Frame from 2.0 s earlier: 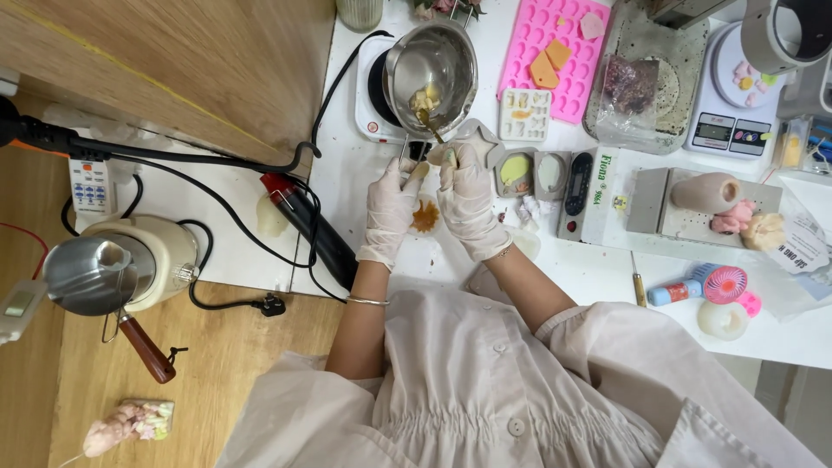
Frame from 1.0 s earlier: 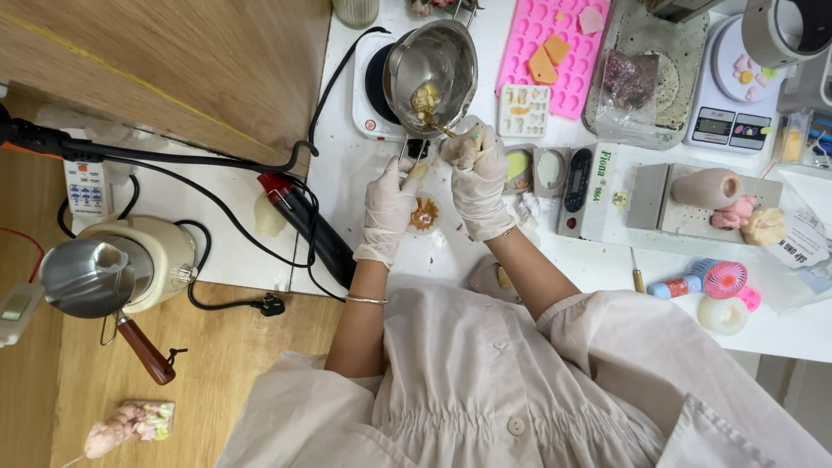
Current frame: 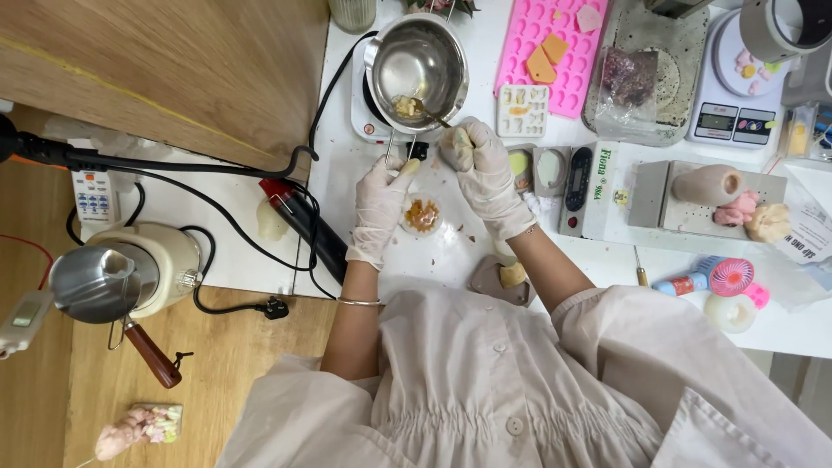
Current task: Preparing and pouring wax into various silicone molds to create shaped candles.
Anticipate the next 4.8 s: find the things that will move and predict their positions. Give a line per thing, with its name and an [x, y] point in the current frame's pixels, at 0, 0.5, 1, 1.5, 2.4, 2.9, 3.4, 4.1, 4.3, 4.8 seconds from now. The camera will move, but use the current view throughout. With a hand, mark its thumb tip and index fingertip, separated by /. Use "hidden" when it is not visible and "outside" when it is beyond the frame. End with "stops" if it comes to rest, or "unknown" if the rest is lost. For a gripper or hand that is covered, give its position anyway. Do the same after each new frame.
steel melting pot with wire handle: [417, 72] [405, 66] [397, 75] stops
small gold spoon: [438, 120] [429, 82] [436, 94] [425, 112] stops
black heat gun with red nozzle: [308, 230] [308, 230] [308, 230] [308, 230] [308, 230] [307, 228] [332, 283] outside [375, 386] [519, 251]
left hand: [416, 166]/[410, 171] [401, 153]/[383, 129] [371, 201]/[375, 192] [428, 152]/[421, 153] [382, 270]/[365, 262] [351, 251]/[346, 228] [382, 280]/[392, 272] outside/[426, 467] outside/[316, 359] outside
right hand: [455, 135]/[450, 143] [433, 90]/[433, 82] [455, 98]/[451, 78] [552, 243]/[540, 234] [540, 257]/[528, 249] [496, 273]/[485, 267] [472, 277]/[464, 270] [357, 401]/[321, 415] [360, 328]/[349, 310] [521, 245]/[521, 200]

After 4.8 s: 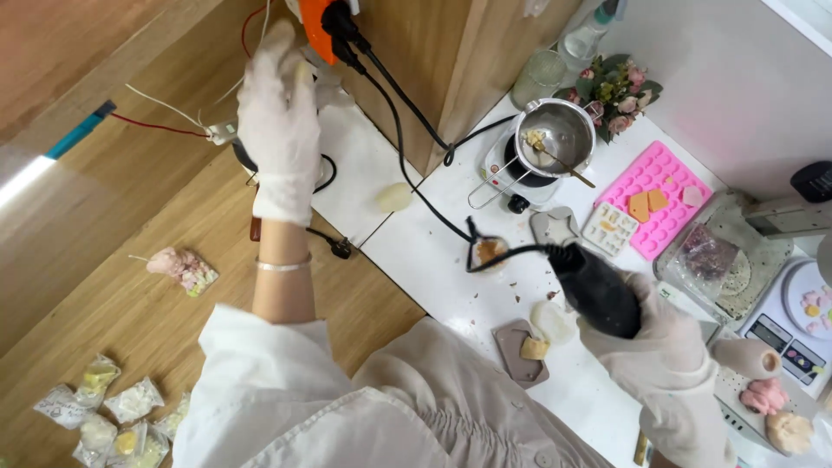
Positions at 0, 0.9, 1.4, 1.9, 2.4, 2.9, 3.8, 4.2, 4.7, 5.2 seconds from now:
black heat gun with red nozzle: [602, 296] [585, 253] [629, 230] [695, 81] [637, 80] [629, 88] [632, 102] [635, 103] [617, 103] [600, 102]
left hand: [303, 65]/[284, 32] [316, 66]/[282, 36] [565, 241]/[567, 160] [542, 141]/[518, 115] [555, 105]/[544, 85] [534, 107]/[548, 94] [526, 108]/[540, 96] [517, 118]/[534, 105] [510, 116]/[514, 100] [486, 115]/[489, 92]
right hand: [588, 315]/[605, 283] [588, 239]/[565, 213] [661, 216]/[614, 180] [652, 93]/[701, 47] [607, 91]/[657, 44] [598, 104]/[654, 47] [599, 120]/[644, 72] [601, 122]/[641, 72] [588, 125]/[622, 75] [570, 128]/[596, 58]

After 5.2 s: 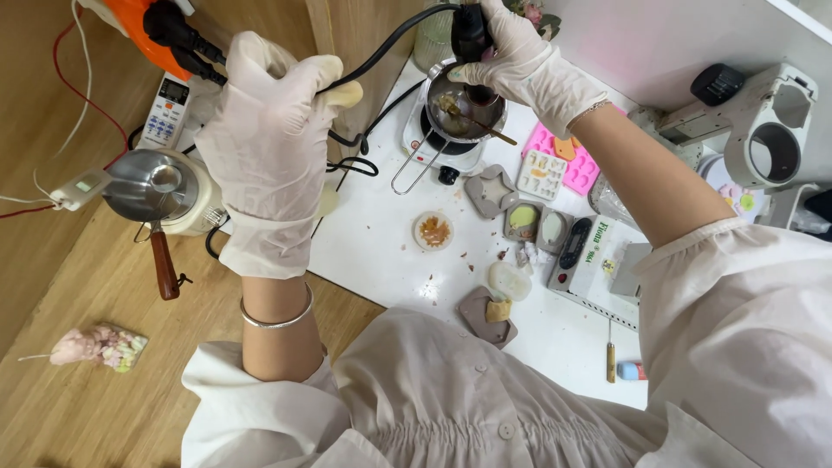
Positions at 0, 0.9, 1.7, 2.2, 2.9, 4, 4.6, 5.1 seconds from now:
black heat gun with red nozzle: [473, 44] [464, 53] [474, 54] [494, 65] [520, 57] [518, 59] [498, 33] [497, 43]
left hand: [343, 91]/[333, 64] [346, 94]/[329, 76] [365, 114]/[376, 82] [425, 98]/[436, 66] [446, 72]/[463, 42] [447, 64]/[453, 30] [436, 47]/outside [436, 38]/[445, 11]
right hand: [453, 79]/outside [445, 93]/[442, 22] [448, 71]/[463, 23] [476, 61]/[518, 4] [509, 41]/[558, 20] [497, 45]/[547, 14] [482, 12]/outside [476, 24]/[502, 17]

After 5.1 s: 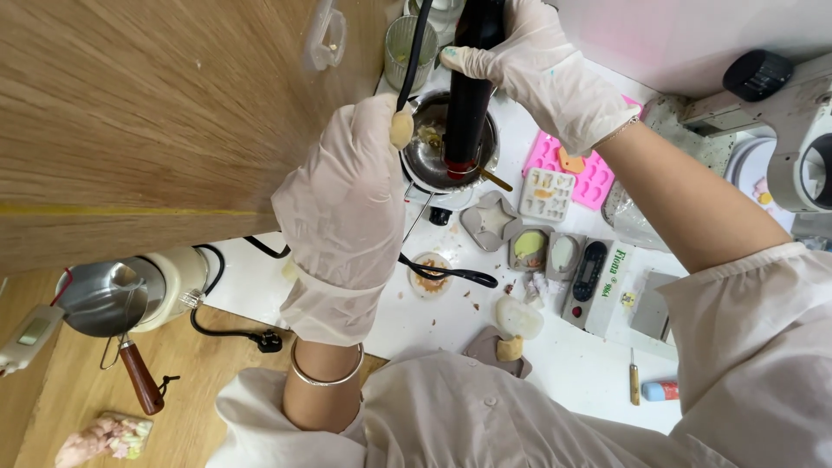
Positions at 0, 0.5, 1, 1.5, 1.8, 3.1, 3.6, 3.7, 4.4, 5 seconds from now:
black heat gun with red nozzle: [472, 75] [468, 84] [468, 78] [454, 69] [475, 76] [430, 92] [418, 89] [417, 86] [416, 67] [426, 72]
left hand: [389, 137]/[394, 109] [386, 138]/[384, 117] [377, 141]/[379, 117] [375, 155]/[378, 120] [378, 171]/[386, 133] [230, 276]/[245, 258] [221, 274]/[229, 261] [218, 275]/[230, 262] [215, 267]/[226, 243] [212, 259]/[220, 242]
right hand: [444, 58]/[474, 42] [438, 57]/[465, 53] [440, 53]/[467, 68] [450, 48]/[460, 59] [477, 80]/[489, 58] [414, 138]/[418, 116] [401, 140]/[409, 119] [403, 141]/[404, 117] [409, 134]/[400, 73] [403, 126]/[406, 96]

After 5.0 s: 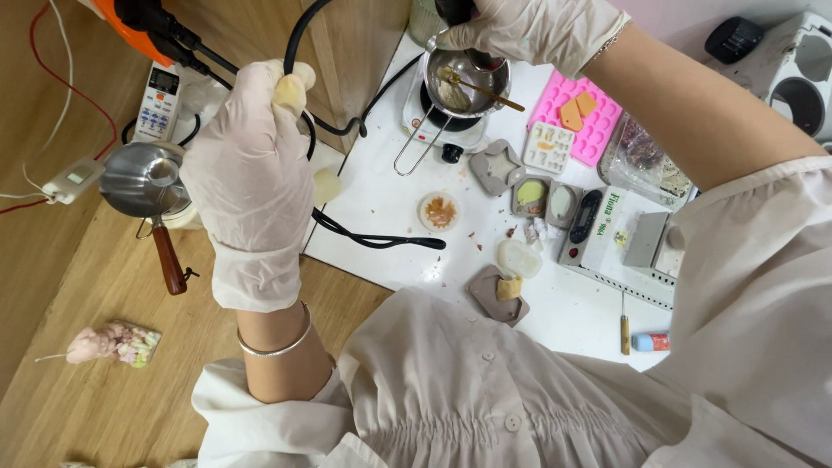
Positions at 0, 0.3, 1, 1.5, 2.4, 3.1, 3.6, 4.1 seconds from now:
steel melting pot with wire handle: [467, 77] [467, 77] [467, 77] [467, 77] [480, 77] [483, 78] [492, 85] [497, 95]
small gold spoon: [487, 92] [487, 92] [487, 92] [487, 92] [511, 54] [522, 66] [520, 106] [522, 122]
black heat gun with red nozzle: [460, 16] [413, 106] [325, 274] [334, 245] stops
left hand: [279, 101]/[288, 84] [267, 128]/[269, 119] [237, 309]/[260, 287] [339, 232]/[346, 212] [456, 155]/[440, 137] [459, 156]/[445, 155] [457, 160]/[445, 155] [461, 165]/[445, 160]

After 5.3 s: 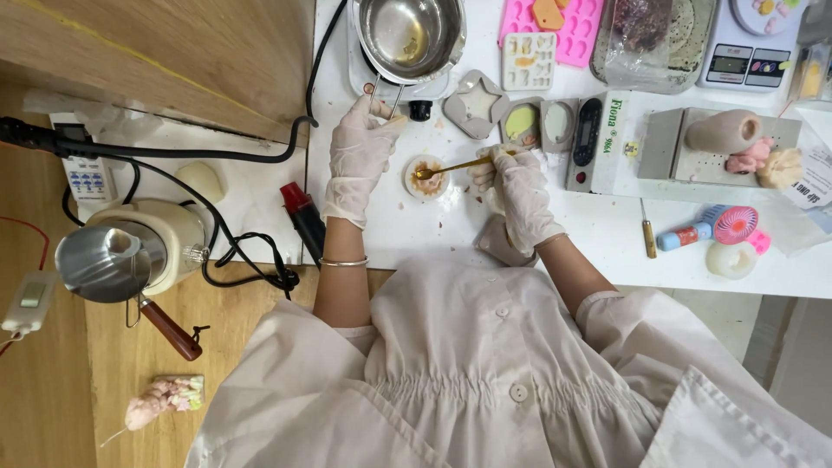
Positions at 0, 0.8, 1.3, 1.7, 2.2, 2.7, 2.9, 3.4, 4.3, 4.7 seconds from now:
steel melting pot with wire handle: [410, 31] [412, 34] [413, 26] [420, 15] [430, 13] [407, 15] [405, 15] [406, 19] [410, 20] [414, 19]
small gold spoon: [462, 165] [461, 164] [497, 77] [459, 38] [465, 46] [488, 82] [480, 139] [463, 164] [459, 160] [475, 135]
right hand: [497, 146]/[483, 156] [498, 145]/[485, 152] [565, 69]/[541, 76] [507, 11]/[487, 23] [517, 24]/[496, 37] [549, 68]/[523, 75] [533, 118]/[510, 129] [500, 147]/[482, 155] [489, 143]/[479, 151] [528, 109]/[510, 121]

